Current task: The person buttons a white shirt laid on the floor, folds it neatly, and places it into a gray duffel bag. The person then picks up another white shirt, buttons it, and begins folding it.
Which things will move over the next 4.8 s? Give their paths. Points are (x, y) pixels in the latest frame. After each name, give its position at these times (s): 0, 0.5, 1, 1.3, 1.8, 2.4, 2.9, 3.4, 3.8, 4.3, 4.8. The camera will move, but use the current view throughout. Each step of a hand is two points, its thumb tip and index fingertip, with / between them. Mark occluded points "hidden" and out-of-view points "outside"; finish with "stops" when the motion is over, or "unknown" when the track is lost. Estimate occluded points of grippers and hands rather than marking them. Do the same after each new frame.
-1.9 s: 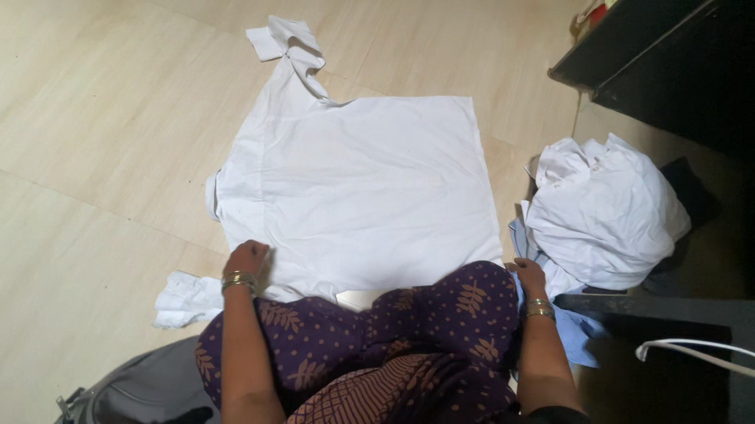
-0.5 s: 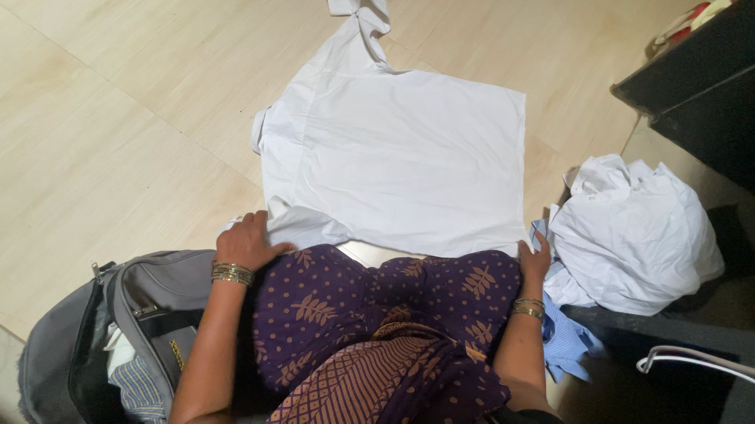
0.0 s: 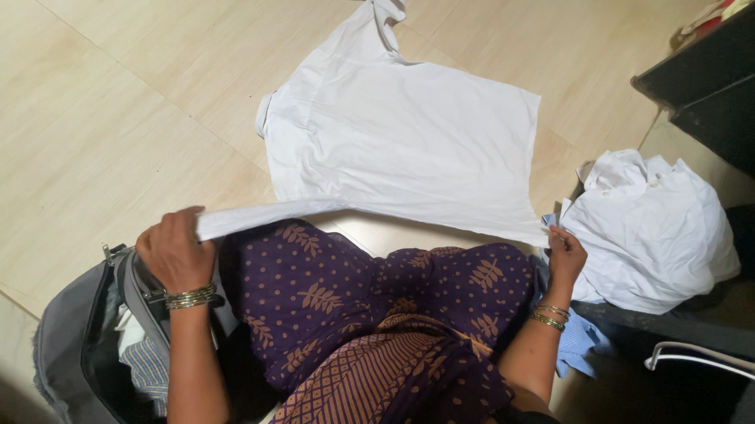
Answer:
left hand: (199, 223)/(197, 213) (210, 231)/(248, 207) (278, 242)/(252, 201) (286, 226)/(269, 198) (264, 172)/(266, 160) (299, 96)/(283, 91) (324, 101)/(296, 96) (338, 170)/(347, 172) (304, 168)/(295, 161) (313, 172)/(301, 160) (315, 177)/(301, 163)
right hand: (552, 233)/(553, 226) (543, 248)/(546, 241) (548, 249)/(551, 244) (525, 249)/(525, 250) (549, 221)/(547, 219) (526, 182)/(524, 179) (516, 185)/(526, 188) (376, 222)/(376, 202) (452, 207)/(421, 207) (422, 240)/(430, 223) (520, 215)/(539, 201)

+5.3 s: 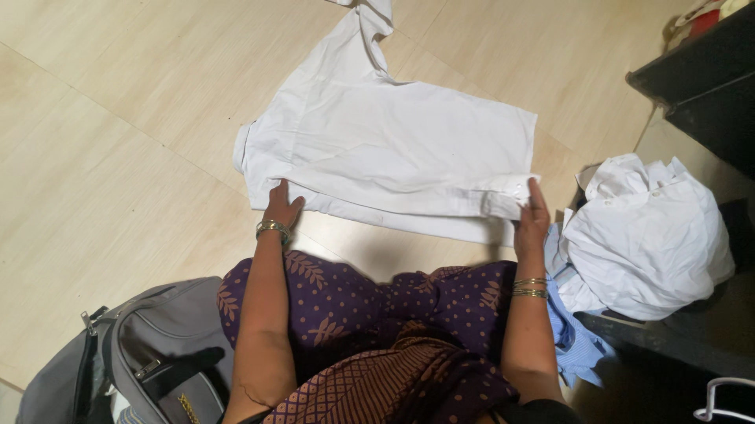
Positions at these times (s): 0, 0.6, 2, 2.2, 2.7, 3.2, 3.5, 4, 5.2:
white long-sleeved shirt: (383, 153) (381, 152) (375, 171) (369, 181) stops
left hand: (303, 199)/(281, 178) (301, 200)/(281, 180) (317, 226)/(310, 225) (310, 238)/(307, 239) (317, 230)/(307, 226) (321, 230)/(310, 218) (323, 230)/(311, 218) (324, 231)/(311, 217) (338, 120)/(341, 105)
right hand: (519, 208)/(533, 185) (515, 209)/(526, 195) (476, 227)/(482, 215) (475, 229)/(479, 221) (472, 231)/(477, 222) (473, 228)/(479, 224) (471, 228)/(477, 223) (472, 228)/(477, 223) (468, 219)/(477, 203)

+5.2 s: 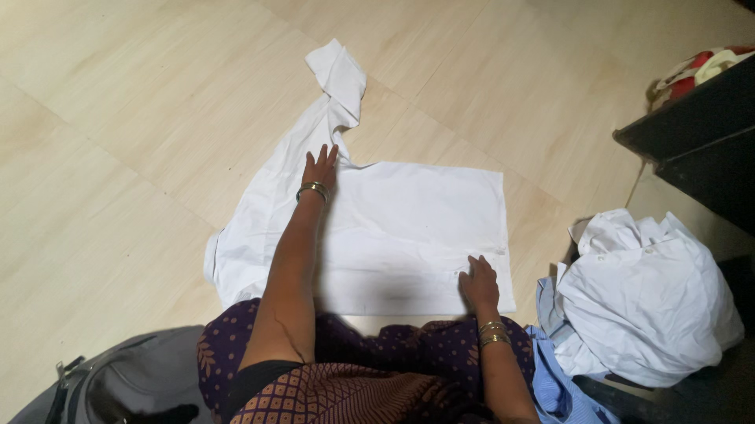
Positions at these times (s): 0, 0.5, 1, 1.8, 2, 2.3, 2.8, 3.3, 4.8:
white long-sleeved shirt: (357, 234) (358, 239) (359, 250) (354, 259) (355, 264) (358, 256) (355, 266) (355, 275) (356, 280)
left hand: (328, 174)/(332, 159) (343, 173)/(344, 165) (332, 266)/(328, 257) (371, 220)/(364, 198) (333, 192)/(326, 179) (241, 264)/(236, 260) (246, 293)/(237, 276) (268, 325)/(258, 323) (274, 271)/(263, 254)
right hand: (461, 275)/(471, 257) (459, 275)/(468, 260) (458, 274)/(466, 258) (485, 220)/(489, 214) (486, 219)/(496, 216) (511, 227)/(516, 219) (500, 267)/(501, 260) (490, 269)/(493, 261) (469, 293)/(482, 280)

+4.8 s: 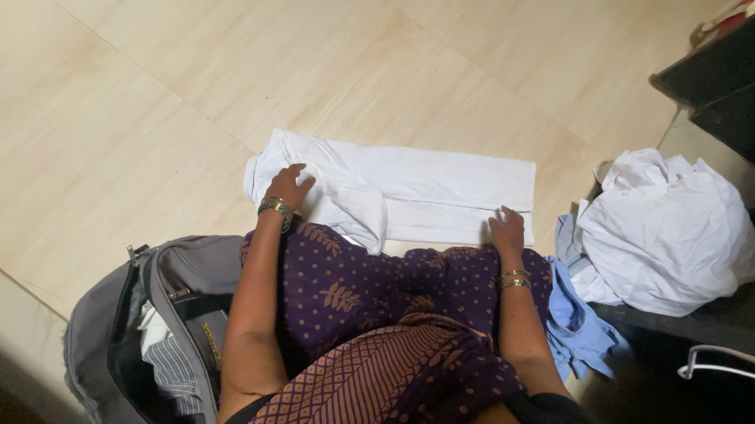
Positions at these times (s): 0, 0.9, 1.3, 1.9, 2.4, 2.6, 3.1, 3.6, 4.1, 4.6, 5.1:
left hand: (314, 180)/(303, 166) (295, 162)/(285, 159) (304, 167)/(304, 159) (315, 173)/(315, 175) (311, 171)/(307, 176) (313, 173)/(307, 177) (312, 176)/(307, 176) (311, 179)/(305, 175) (302, 176)/(299, 170) (314, 160)/(312, 147) (390, 192)/(384, 168)
right hand: (489, 217)/(503, 206) (475, 225)/(484, 211) (416, 190)/(418, 174) (356, 200)/(354, 194) (486, 200)/(478, 202) (487, 196)/(491, 199) (543, 199)/(523, 200) (512, 194)/(512, 182) (508, 195)/(511, 181) (502, 186)/(525, 171) (398, 190)/(407, 169)

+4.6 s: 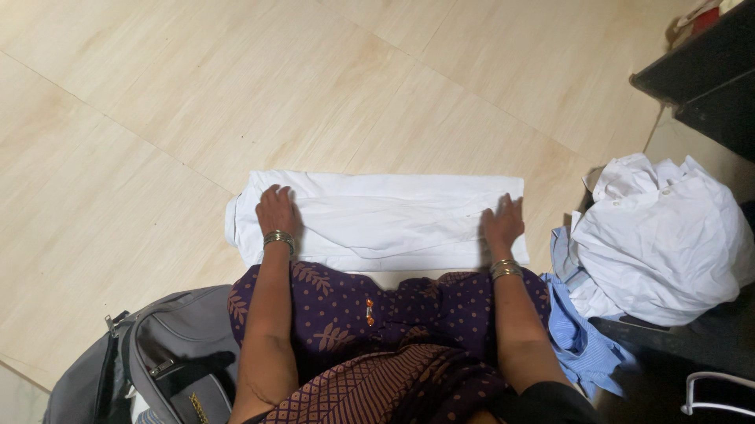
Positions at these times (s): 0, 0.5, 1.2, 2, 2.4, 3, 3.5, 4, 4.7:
white long-sleeved shirt: (377, 221) (377, 221) (377, 221) (377, 221) (377, 221) (377, 221) (377, 221) (379, 207) (345, 215)
left hand: (294, 203)/(291, 189) (375, 226)/(367, 201) (326, 201)/(299, 183) (328, 196)/(301, 179) (328, 197)/(302, 178) (338, 199)/(306, 176) (335, 200)/(304, 178) (417, 214)/(408, 190) (417, 216)/(404, 206)
right hand: (487, 210)/(508, 194) (383, 224)/(391, 201) (483, 191)/(513, 179) (486, 189)/(516, 177) (486, 188)/(516, 176) (375, 195)/(389, 171) (485, 189)/(518, 178) (503, 204)/(521, 206) (470, 222)/(473, 219)

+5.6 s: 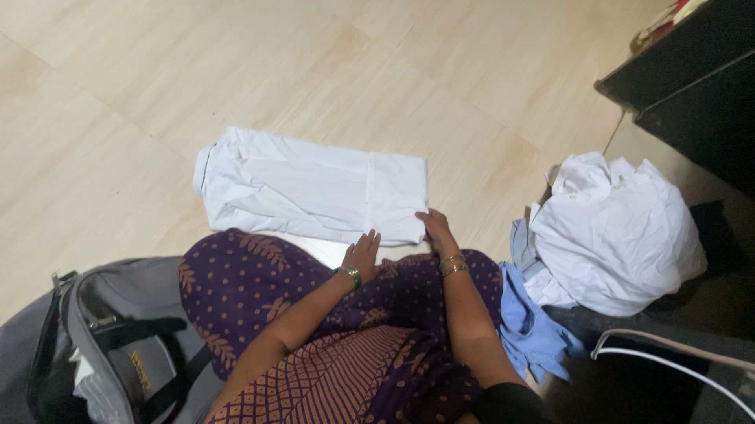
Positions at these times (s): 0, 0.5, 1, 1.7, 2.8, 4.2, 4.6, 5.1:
white long-sleeved shirt: (316, 188) (323, 192) (302, 187) (302, 180) (368, 195) (363, 203) stops
left hand: (381, 266)/(380, 233) (382, 272)/(375, 235) (359, 242)/(352, 243) (328, 202)/(314, 201) (348, 219)/(345, 209) (330, 225)/(340, 210) (332, 220)/(335, 217) (366, 187)/(365, 170)
right hand: (418, 212)/(418, 211) (412, 201)/(430, 187) (373, 216)/(387, 205) (394, 221)/(398, 217) (431, 205)/(436, 202) (415, 215)/(427, 204) (413, 206)/(436, 184) (389, 171)/(414, 158)

